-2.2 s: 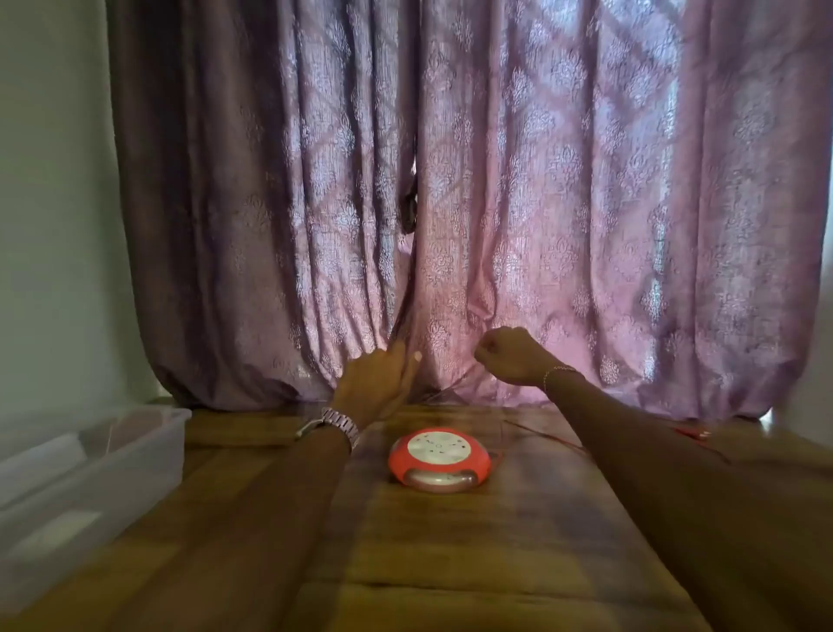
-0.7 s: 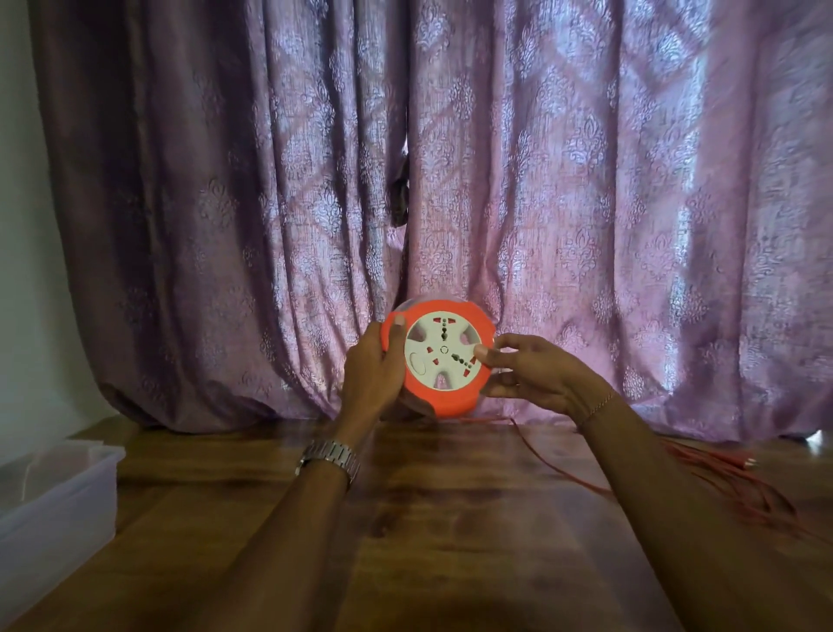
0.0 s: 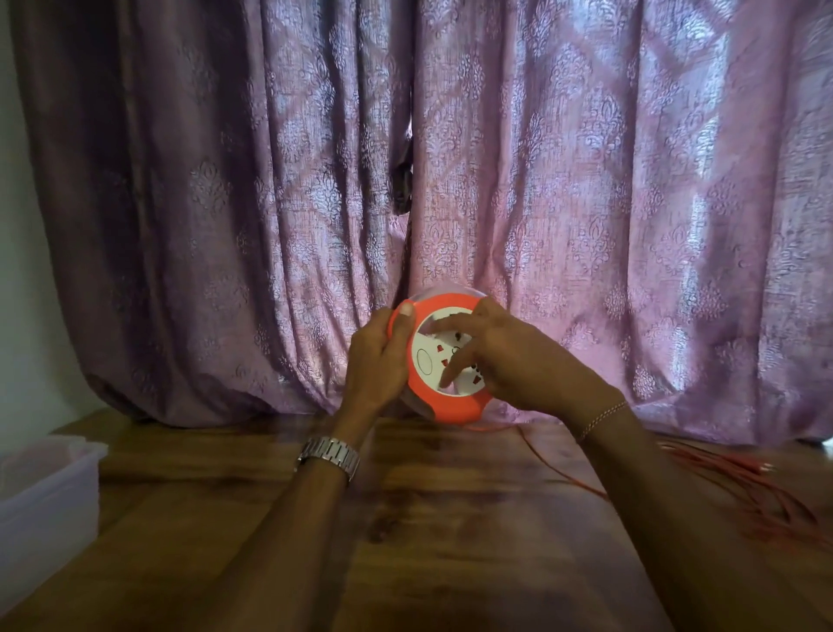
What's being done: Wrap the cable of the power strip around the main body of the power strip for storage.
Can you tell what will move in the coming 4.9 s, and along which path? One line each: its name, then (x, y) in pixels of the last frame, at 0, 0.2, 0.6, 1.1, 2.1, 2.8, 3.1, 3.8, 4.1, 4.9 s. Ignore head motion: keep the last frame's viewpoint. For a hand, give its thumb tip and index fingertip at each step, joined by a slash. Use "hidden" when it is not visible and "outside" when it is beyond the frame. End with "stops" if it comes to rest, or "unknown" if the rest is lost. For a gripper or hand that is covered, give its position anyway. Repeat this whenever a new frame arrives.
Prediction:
round orange and white power strip reel with red cable: (449, 354) (449, 354) (445, 345) (435, 339) (445, 339) (453, 341) stops
left hand: (403, 304)/(411, 331) (408, 302)/(409, 335) (402, 293)/(400, 329) (391, 289)/(392, 325) (401, 287)/(398, 324) (408, 287)/(407, 324) (399, 287)/(406, 318) (408, 290)/(410, 329) (406, 290)/(411, 325) (407, 283)/(408, 319)
right hand: (477, 371)/(445, 383) (468, 377)/(444, 383) (457, 365)/(420, 324) (468, 334)/(448, 320) (460, 335)/(451, 316) (435, 349)/(452, 301) (483, 342)/(459, 331) (448, 364)/(433, 310) (440, 348)/(453, 311) (430, 349)/(453, 298)

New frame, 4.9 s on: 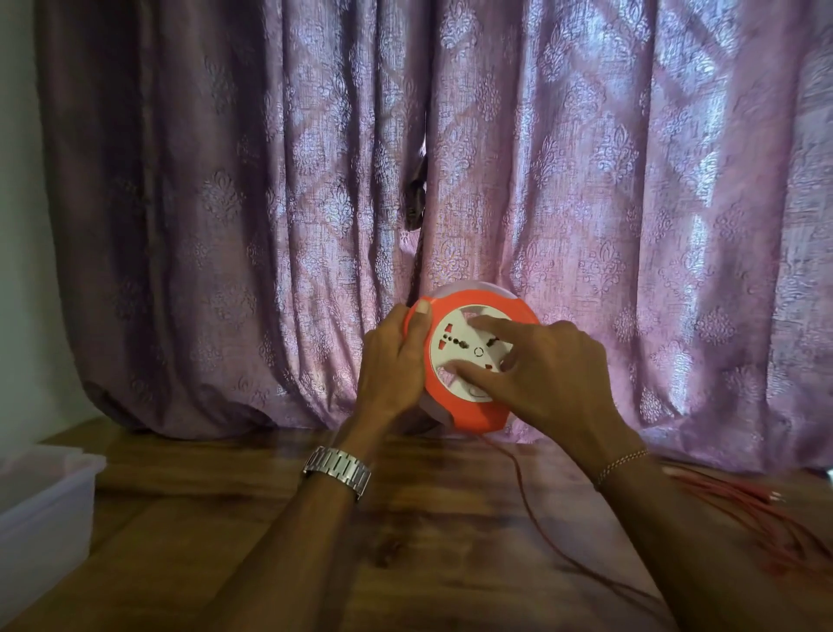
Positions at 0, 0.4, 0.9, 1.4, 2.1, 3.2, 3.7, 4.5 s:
right hand: (447, 368)/(469, 316) (507, 363)/(462, 348) (479, 377)/(438, 338) (467, 353)/(473, 325) (461, 382)/(455, 326) (477, 383)/(439, 344) (476, 350)/(471, 330) (454, 374)/(460, 320)

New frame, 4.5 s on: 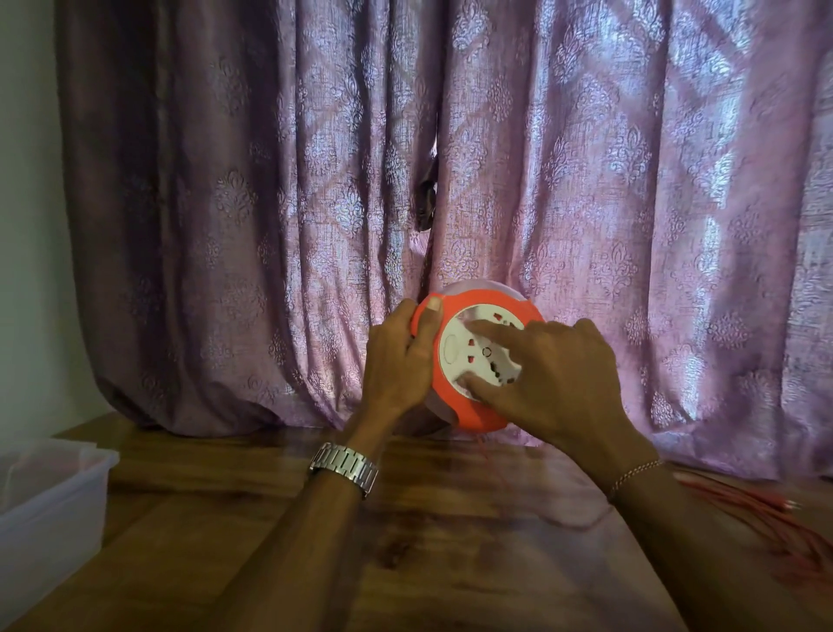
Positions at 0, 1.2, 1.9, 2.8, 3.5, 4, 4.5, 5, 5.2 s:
right hand: (465, 374)/(471, 320) (458, 367)/(476, 310) (515, 385)/(450, 375) (506, 358)/(489, 347) (468, 384)/(470, 323) (507, 371)/(477, 364) (488, 390)/(459, 335) (494, 365)/(489, 352) (505, 371)/(463, 380)

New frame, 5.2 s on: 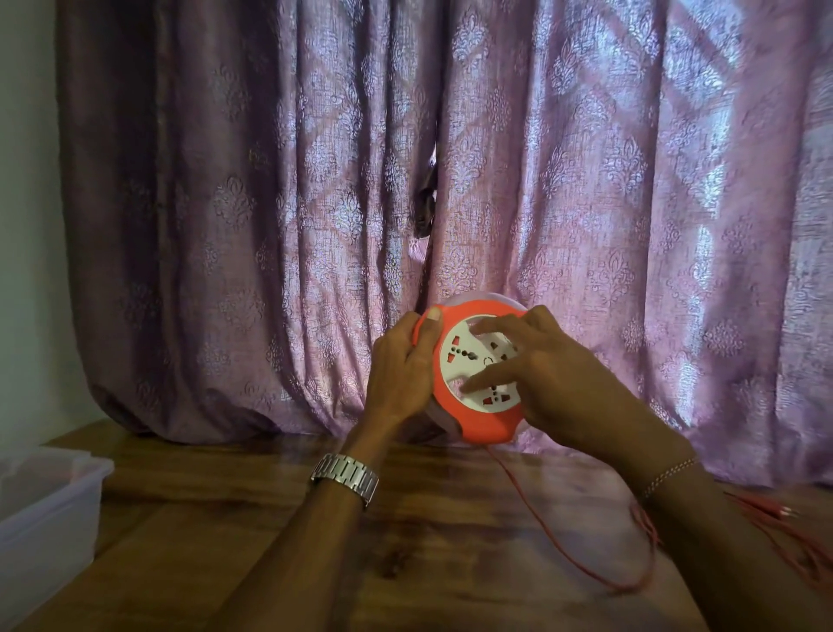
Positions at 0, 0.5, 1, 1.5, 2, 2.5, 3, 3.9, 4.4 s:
right hand: (506, 379)/(464, 387) (488, 397)/(464, 341) (508, 370)/(485, 365) (503, 390)/(458, 363) (472, 372)/(483, 331) (514, 391)/(460, 384) (467, 379)/(482, 325) (504, 391)/(455, 372) (458, 381)/(480, 324)

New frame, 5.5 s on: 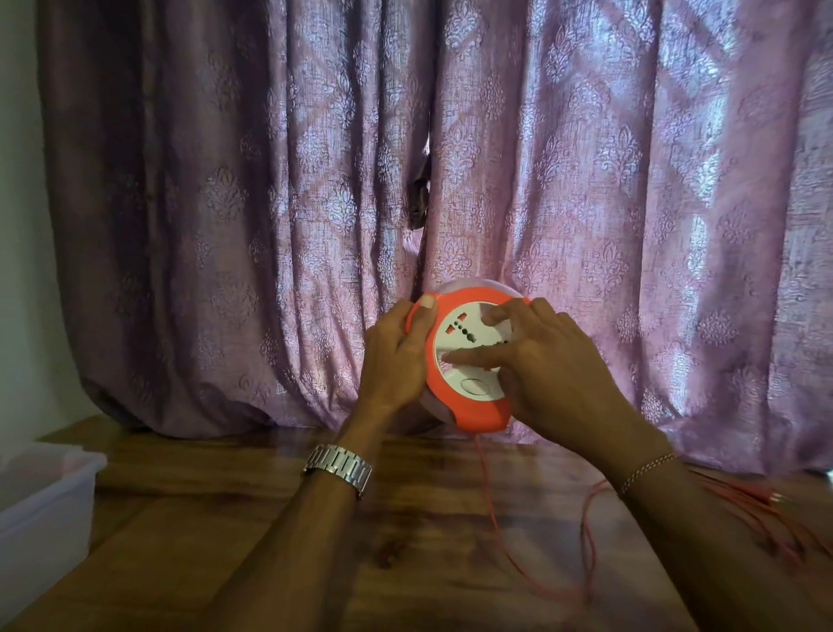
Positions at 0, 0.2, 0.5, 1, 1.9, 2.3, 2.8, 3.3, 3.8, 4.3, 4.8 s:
right hand: (499, 364)/(448, 352) (479, 381)/(461, 329) (456, 369)/(476, 317) (499, 387)/(454, 379) (505, 358)/(482, 353) (502, 372)/(451, 362) (458, 372)/(472, 317) (508, 381)/(455, 378) (476, 390)/(457, 330) (465, 371)/(476, 322) (511, 385)/(457, 383)

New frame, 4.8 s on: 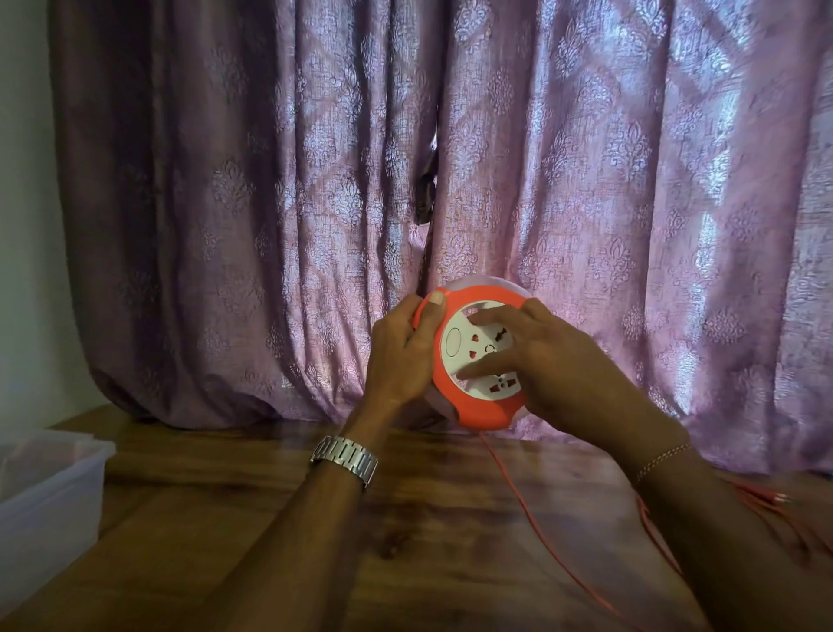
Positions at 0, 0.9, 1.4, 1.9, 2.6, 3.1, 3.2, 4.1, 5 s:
right hand: (516, 380)/(462, 377) (474, 353)/(487, 316) (512, 375)/(460, 372) (468, 351)/(489, 308) (504, 379)/(457, 362) (466, 372)/(476, 315) (460, 365)/(481, 309) (510, 363)/(462, 352) (482, 350)/(486, 326)

